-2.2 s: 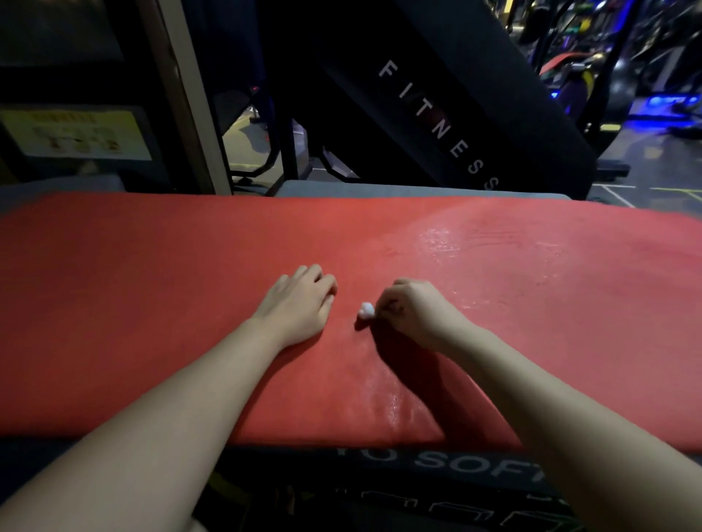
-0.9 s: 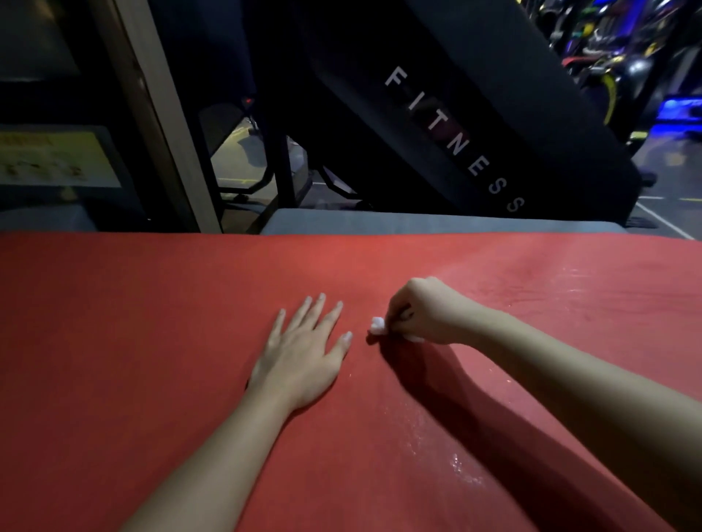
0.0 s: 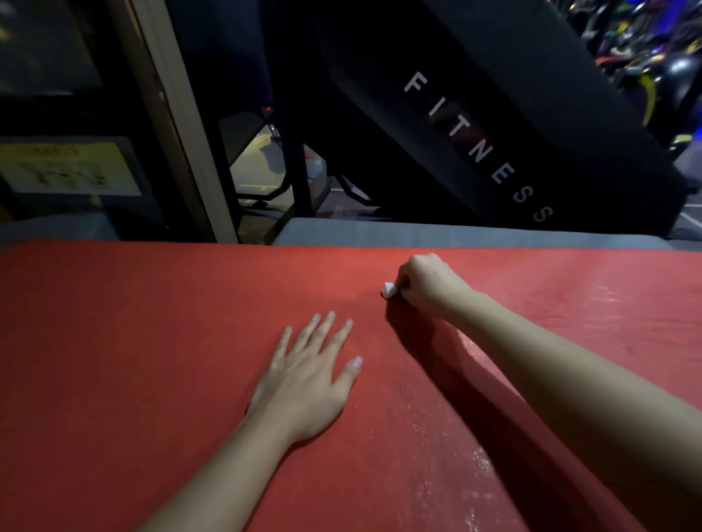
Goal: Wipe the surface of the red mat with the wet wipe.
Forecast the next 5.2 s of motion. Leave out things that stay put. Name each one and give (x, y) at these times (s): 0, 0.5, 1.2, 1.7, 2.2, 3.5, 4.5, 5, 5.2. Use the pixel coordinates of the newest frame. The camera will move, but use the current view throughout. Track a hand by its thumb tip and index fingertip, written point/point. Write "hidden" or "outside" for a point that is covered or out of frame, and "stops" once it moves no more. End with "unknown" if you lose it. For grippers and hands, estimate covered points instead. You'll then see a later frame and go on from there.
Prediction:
crumpled white wet wipe: (389, 290) (392, 265) (414, 267) (416, 316) (433, 412) outside outside (474, 477) (462, 444)
left hand: (357, 355)/(351, 311) (355, 354)/(350, 308) (355, 356)/(349, 311) (356, 355)/(350, 312) (356, 354)/(350, 316) outside/(343, 518) outside/(371, 473) (381, 421)/(357, 398) (376, 394)/(360, 357)
right hand: (388, 288)/(402, 291) (391, 265)/(407, 270) (413, 268)/(426, 274) (437, 322)/(429, 321) (456, 416)/(447, 415) outside outside (502, 482)/(492, 475) (475, 452)/(476, 449)

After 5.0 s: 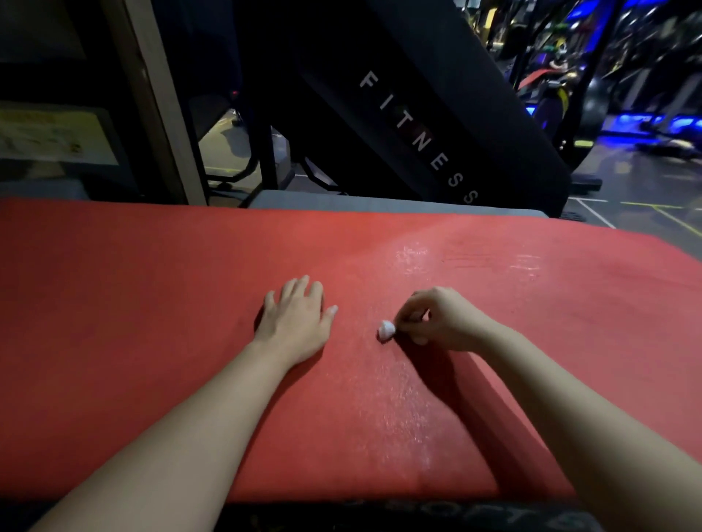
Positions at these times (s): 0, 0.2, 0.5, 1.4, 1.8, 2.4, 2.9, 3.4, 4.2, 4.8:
crumpled white wet wipe: (388, 329) (383, 313) (378, 273) (381, 217) (392, 215) (394, 253) (401, 290) (404, 316) (416, 368) (462, 434)
left hand: (333, 307)/(318, 299) (331, 294)/(320, 276) (335, 296)/(325, 270) (336, 293)/(328, 266) (336, 292)/(328, 264) (337, 291)/(328, 265) (337, 293)/(328, 268) (340, 304)/(332, 278) (355, 371)/(347, 330) (357, 396)/(345, 352)
right hand: (404, 330)/(399, 327) (390, 316)/(391, 315) (388, 273)/(388, 276) (380, 216)/(391, 225) (394, 217)/(401, 221) (409, 256)/(406, 254) (414, 289)/(409, 289) (422, 315)/(413, 314) (437, 368)/(424, 368) (485, 436)/(474, 437)

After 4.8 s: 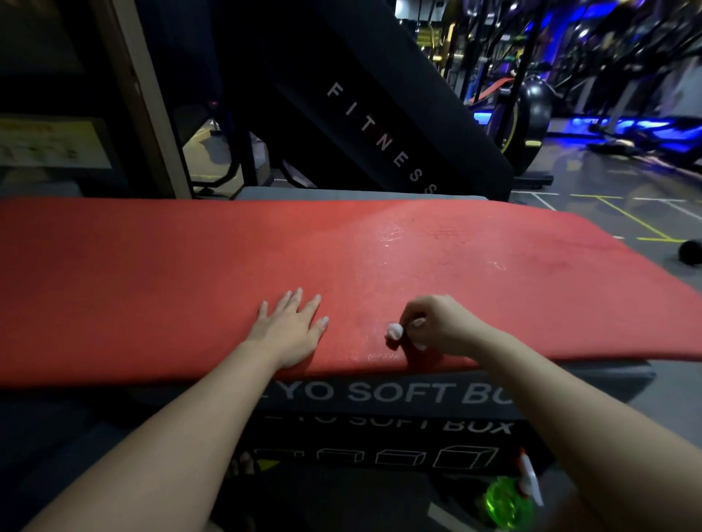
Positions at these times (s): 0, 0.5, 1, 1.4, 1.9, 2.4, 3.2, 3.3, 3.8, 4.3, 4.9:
crumpled white wet wipe: (396, 331) (391, 296) (391, 280) (387, 279) (381, 259) (369, 225) (370, 197) (370, 196) (379, 203) (381, 227) (391, 271)
left hand: (324, 317)/(316, 292) (337, 302)/(318, 287) (342, 284)/(329, 270) (338, 267)/(329, 258) (340, 263)/(332, 248) (339, 260)/(334, 242) (339, 258)/(334, 239) (339, 258)/(335, 239) (339, 257)/(333, 238) (338, 259)/(332, 242) (340, 263)/(331, 245)
right hand: (412, 331)/(404, 332) (401, 299)/(398, 299) (403, 283)/(397, 284) (397, 281)/(394, 281) (396, 264)/(388, 261) (382, 228)/(375, 228) (371, 199)/(376, 203) (373, 198)/(379, 203) (378, 202)/(383, 205) (393, 230)/(386, 226) (400, 269)/(394, 268)

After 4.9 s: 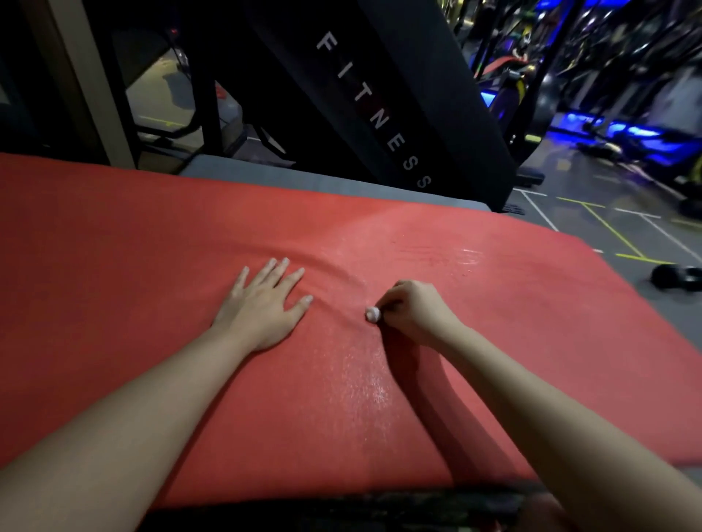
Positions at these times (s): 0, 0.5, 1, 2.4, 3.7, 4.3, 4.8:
crumpled white wet wipe: (374, 315) (379, 378) (381, 472) (402, 356) (377, 233) (370, 210) (388, 211)
left hand: (308, 295)/(300, 264) (296, 313)/(291, 282) (284, 364)/(274, 324) (316, 305)/(311, 279) (346, 250)/(338, 228) stops
right hand: (386, 314)/(378, 310) (409, 381)/(392, 380) (412, 466)/(395, 465) (410, 361)/(411, 360) (387, 234)/(385, 236) (370, 210)/(375, 211) (400, 214)/(396, 214)

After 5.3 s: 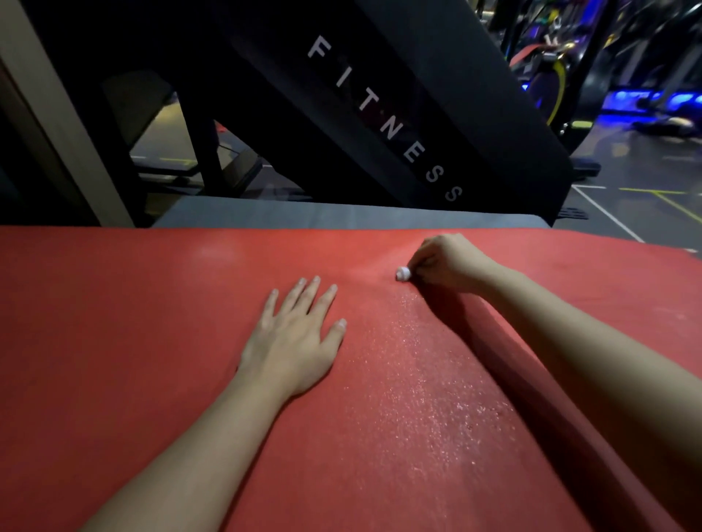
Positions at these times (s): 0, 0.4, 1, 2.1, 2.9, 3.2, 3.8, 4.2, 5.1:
crumpled white wet wipe: (404, 273) (404, 285) (426, 402) outside outside outside outside (488, 474) (446, 381)
left hand: (340, 317)/(333, 277) (340, 316)/(331, 279) (337, 326)/(329, 287) outside outside outside (374, 475)/(338, 461) (391, 359)/(377, 322) (386, 353)/(380, 309)
right hand: (416, 275)/(412, 274) (427, 287)/(409, 284) (461, 409)/(437, 405) outside outside outside outside (502, 475)/(510, 476) (476, 377)/(460, 377)

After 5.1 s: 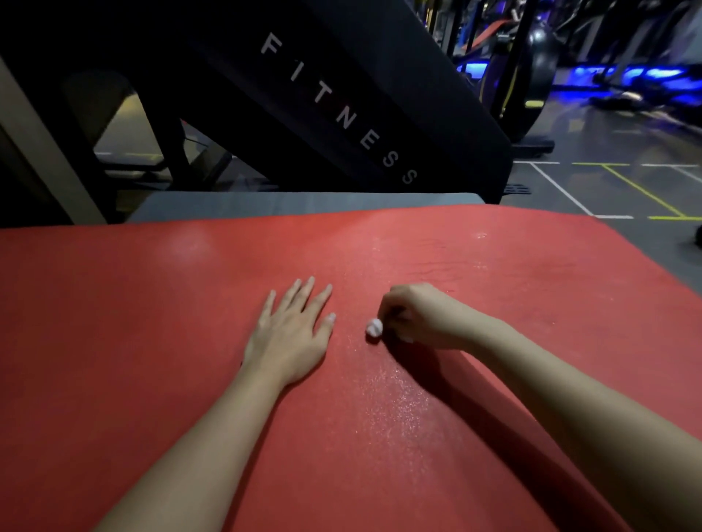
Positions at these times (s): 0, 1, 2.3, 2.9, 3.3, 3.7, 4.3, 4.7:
crumpled white wet wipe: (375, 328) (363, 263) (360, 216) (372, 247) (385, 277) (403, 342) (419, 412) outside
left hand: (330, 312)/(327, 278) (331, 310)/(330, 278) (331, 309)/(330, 275) (330, 308)/(328, 277) (329, 308)/(327, 279) (330, 308)/(327, 275) (340, 394)/(335, 364) (340, 452)/(329, 394)
right hand: (398, 323)/(386, 324) (378, 261)/(373, 263) (362, 219)/(370, 222) (384, 253)/(382, 252) (404, 277)/(396, 277) (425, 347)/(416, 347) (453, 430)/(437, 417) outside

